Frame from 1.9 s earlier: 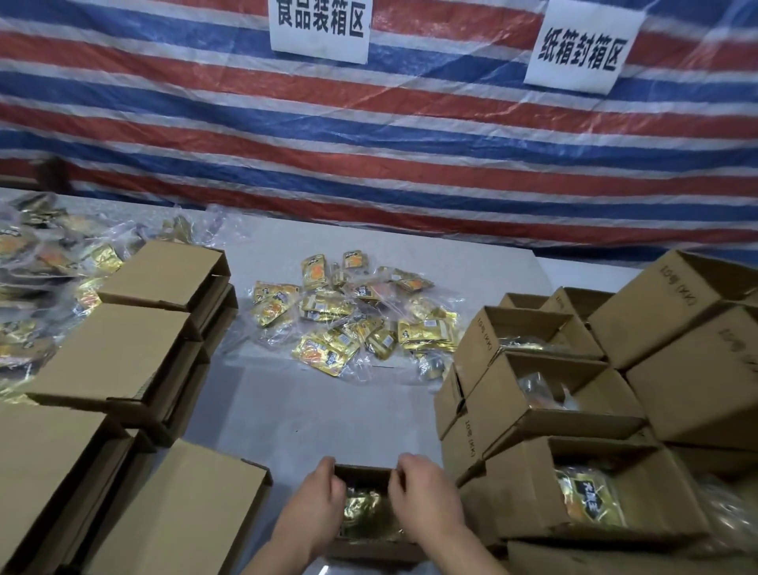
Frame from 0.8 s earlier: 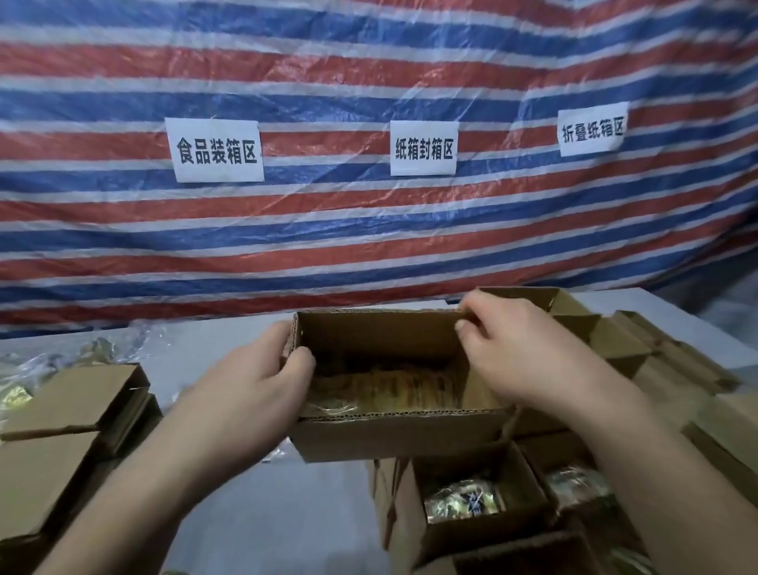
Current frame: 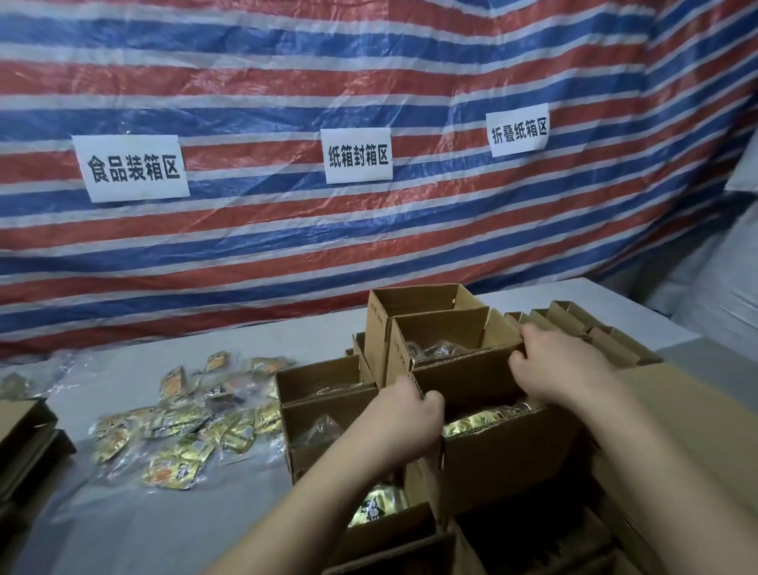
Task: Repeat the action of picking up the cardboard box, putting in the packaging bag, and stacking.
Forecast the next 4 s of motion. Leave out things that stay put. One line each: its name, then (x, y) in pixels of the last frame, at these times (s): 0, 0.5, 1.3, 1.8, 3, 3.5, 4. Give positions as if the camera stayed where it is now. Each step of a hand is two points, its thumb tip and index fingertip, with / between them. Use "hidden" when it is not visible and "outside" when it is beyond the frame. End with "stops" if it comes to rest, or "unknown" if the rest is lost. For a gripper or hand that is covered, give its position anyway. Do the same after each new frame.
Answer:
left hand: (434, 387)/(425, 393) (447, 370)/(422, 383) (55, 509)/(59, 531) outside (150, 555)/(148, 561) (158, 490)/(164, 472) (187, 482)/(200, 438)
right hand: (514, 344)/(519, 330) (511, 344)/(519, 322) (181, 358)/(190, 363) (103, 440)/(113, 456) (175, 544)/(180, 524) (214, 498)/(224, 502) (222, 466)/(223, 468)

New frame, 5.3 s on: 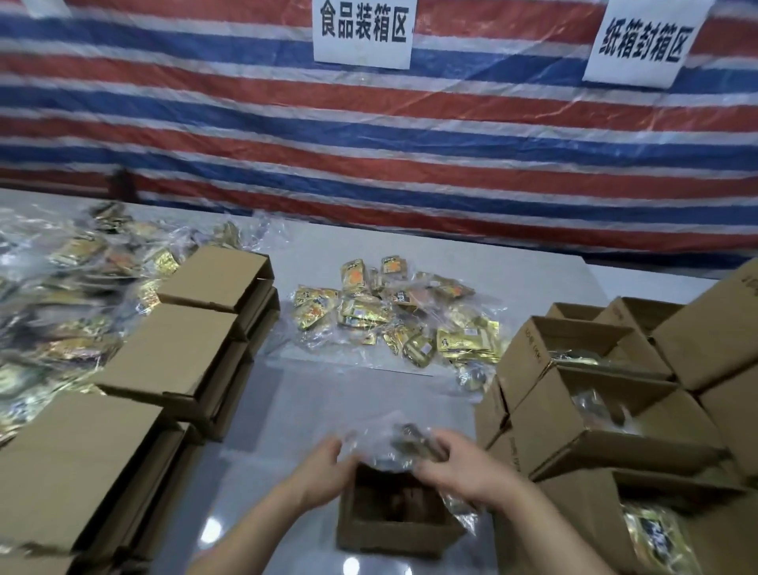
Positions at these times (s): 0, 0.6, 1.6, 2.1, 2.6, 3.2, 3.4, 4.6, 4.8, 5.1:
small cardboard box: (397, 510) (405, 513) (407, 524) hidden hidden (412, 510) (412, 510) (397, 540) (397, 553) (416, 547)
clear bag of gold snack packets: (400, 451) (379, 512) (405, 527) (405, 527) (405, 527) (405, 527) (405, 527) hidden hidden hidden
clear bag of gold snack packets: (467, 341) (467, 341) (467, 341) (467, 341) (467, 357) (445, 351) (447, 386) (381, 525) (392, 537) (386, 553)
left hand: (360, 450)/(366, 430) (360, 467)/(363, 471) (365, 462)/(364, 450) (451, 362)/(448, 347) (473, 372)/(461, 335) (465, 365)/(457, 345) (468, 408)/(464, 376) (377, 523)/(365, 469) (369, 498)/(374, 469) (371, 505)/(375, 475)
right hand: (412, 470)/(412, 462) (388, 507)/(389, 504) (406, 446)/(417, 476) (463, 382)/(459, 384) (451, 411)/(445, 415) (455, 336)/(426, 331) (448, 369)/(421, 363) (384, 545)/(380, 492) (389, 562)/(382, 536) (376, 548)/(388, 535)

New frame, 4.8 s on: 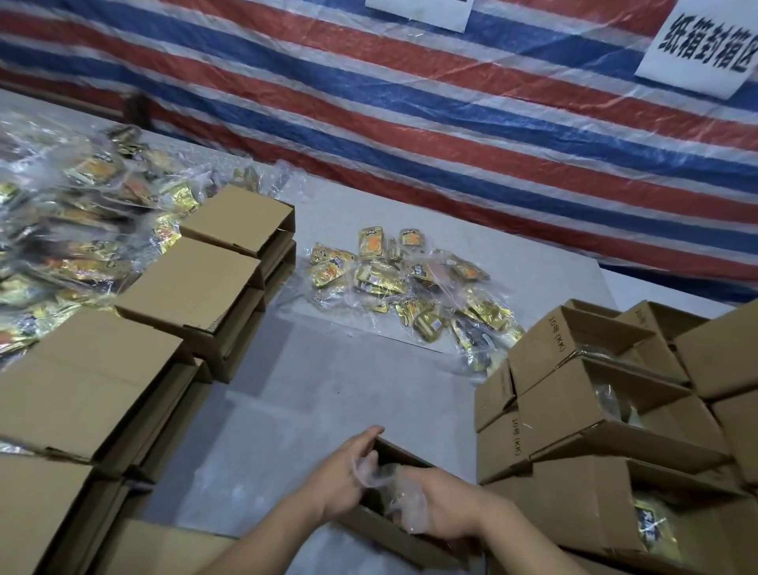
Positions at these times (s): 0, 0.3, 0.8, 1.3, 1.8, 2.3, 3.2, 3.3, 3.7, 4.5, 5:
small cardboard box: (397, 507) (415, 504) (412, 496) (408, 496) (408, 467) (611, 321) (673, 326) (668, 324) (665, 321) (671, 322) (671, 322)
small cardboard box: (160, 551) (160, 551) (160, 551) (160, 551) (160, 551) (160, 551) (160, 551) (160, 551) (160, 551) (160, 551) outside
clear bag of gold snack packets: (397, 492) (382, 506) (401, 489) (409, 494) (421, 470) (691, 332) hidden hidden hidden hidden hidden
left hand: (375, 454)/(381, 429) (376, 461)/(381, 434) (377, 452)/(380, 424) (377, 452)/(380, 425) (368, 420)/(372, 396) (605, 232)/(605, 182) (672, 254)/(649, 235) (673, 252)/(640, 239) (648, 238)/(604, 241) (179, 379)/(179, 380) outside
right hand: (392, 514)/(385, 490) (374, 501)/(384, 491) (378, 493)/(366, 489) (455, 461)/(459, 465) (484, 465)/(477, 433) (747, 285)/(724, 280) outside/(756, 272) outside/(755, 265) outside (363, 317)/(357, 332) (270, 529)/(264, 510)

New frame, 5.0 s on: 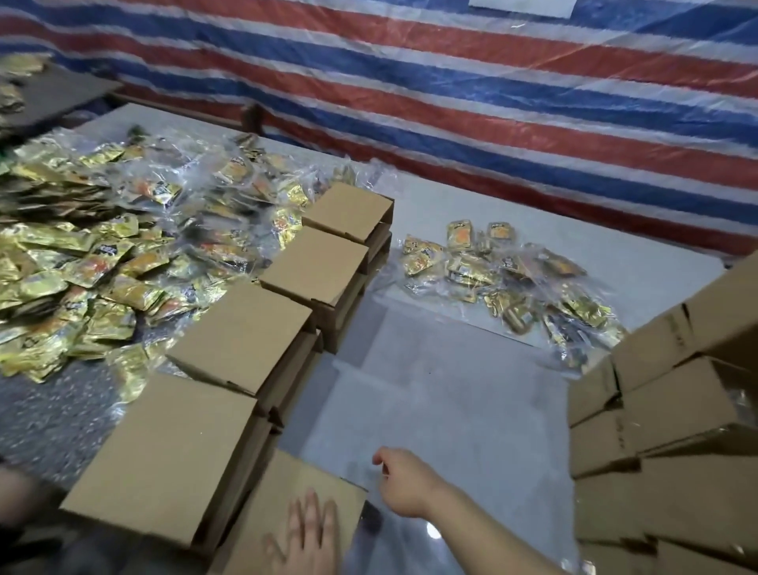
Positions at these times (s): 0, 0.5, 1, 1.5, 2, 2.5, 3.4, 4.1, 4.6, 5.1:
small cardboard box: (296, 516) (429, 476) (494, 443) (496, 427) hidden hidden (525, 377) (488, 424) (493, 431) (506, 435)
clear bag of gold snack packets: (565, 338) (565, 338) (565, 338) (565, 338) (570, 338) (536, 358) (598, 307) (476, 405) (458, 439) (476, 443)
left hand: (331, 534)/(333, 537) (437, 455)/(447, 429) (470, 405)/(461, 387) (498, 354)/(487, 352) (565, 343)/(592, 333) (529, 363)/(554, 341) (603, 338)/(609, 318) (467, 398)/(467, 390) (457, 388)/(466, 385) (464, 397)/(472, 390)
right hand: (383, 475)/(374, 460) (483, 445)/(465, 419) (540, 425)/(535, 420) (539, 400)/(534, 402) (561, 389)/(563, 392) (555, 364)/(550, 363) (577, 296)/(569, 290) (493, 425)/(471, 398) (469, 446)/(458, 434) (481, 420)/(479, 411)

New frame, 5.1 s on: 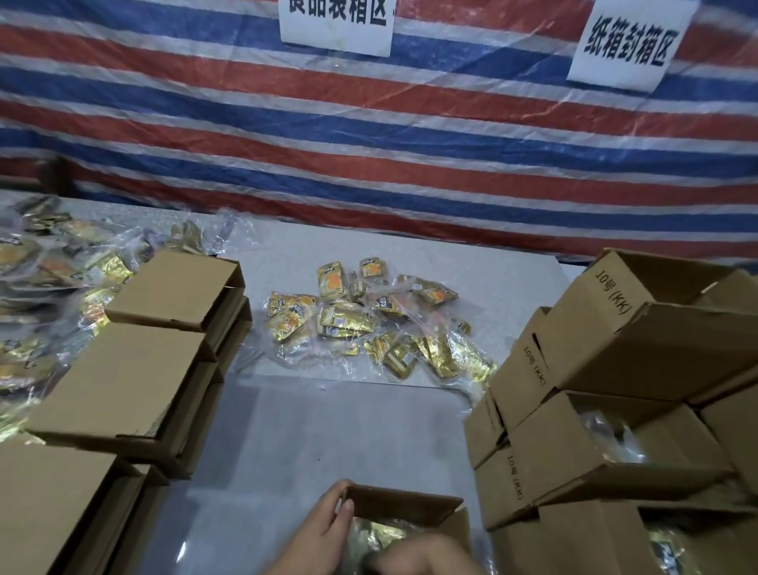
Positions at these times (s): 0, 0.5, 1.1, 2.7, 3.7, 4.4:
small cardboard box: (405, 531) (388, 508) (387, 517) hidden (436, 496) (436, 496)
clear bag of gold snack packets: (438, 351) (438, 351) (438, 351) (429, 359) (477, 383) (451, 456)
left hand: (351, 499)/(359, 483) (352, 505)/(369, 473) (365, 449)/(360, 435) (435, 355)/(431, 360) (398, 353)/(415, 347) (406, 433)/(406, 414)
right hand: (380, 508)/(379, 492) (386, 482)/(395, 504) (419, 459)/(423, 479) (451, 433)/(450, 429) (476, 362)/(441, 361) (460, 420)/(423, 428)

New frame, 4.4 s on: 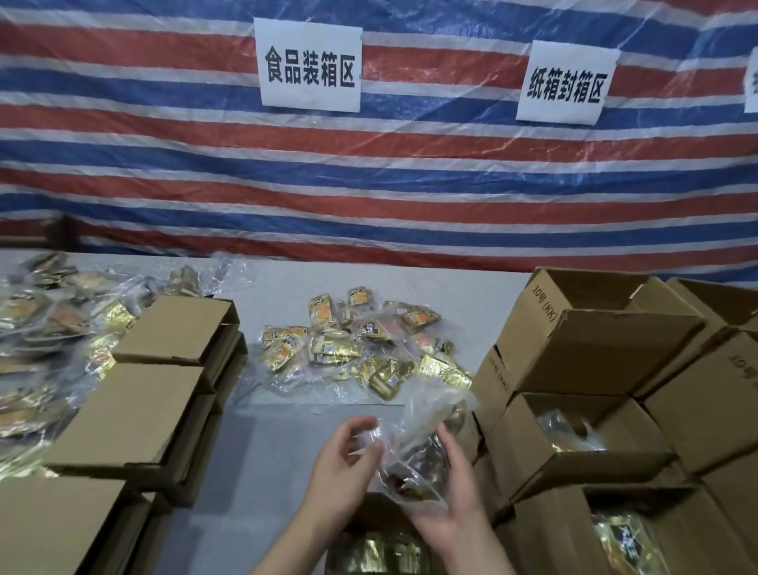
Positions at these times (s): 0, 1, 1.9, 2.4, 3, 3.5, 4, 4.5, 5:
small cardboard box: (379, 539) (392, 554) (390, 555) (388, 555) (408, 486) (663, 417) (680, 405) (666, 402) (676, 405)
clear bag of gold snack packets: (417, 456) (376, 562) (384, 559) (389, 556) (402, 494) (637, 405) (648, 382) (623, 374) hidden
left hand: (380, 441)/(379, 424) (341, 527)/(346, 512) unknown
right hand: (426, 425)/(395, 436) (383, 569)/(369, 543) unknown

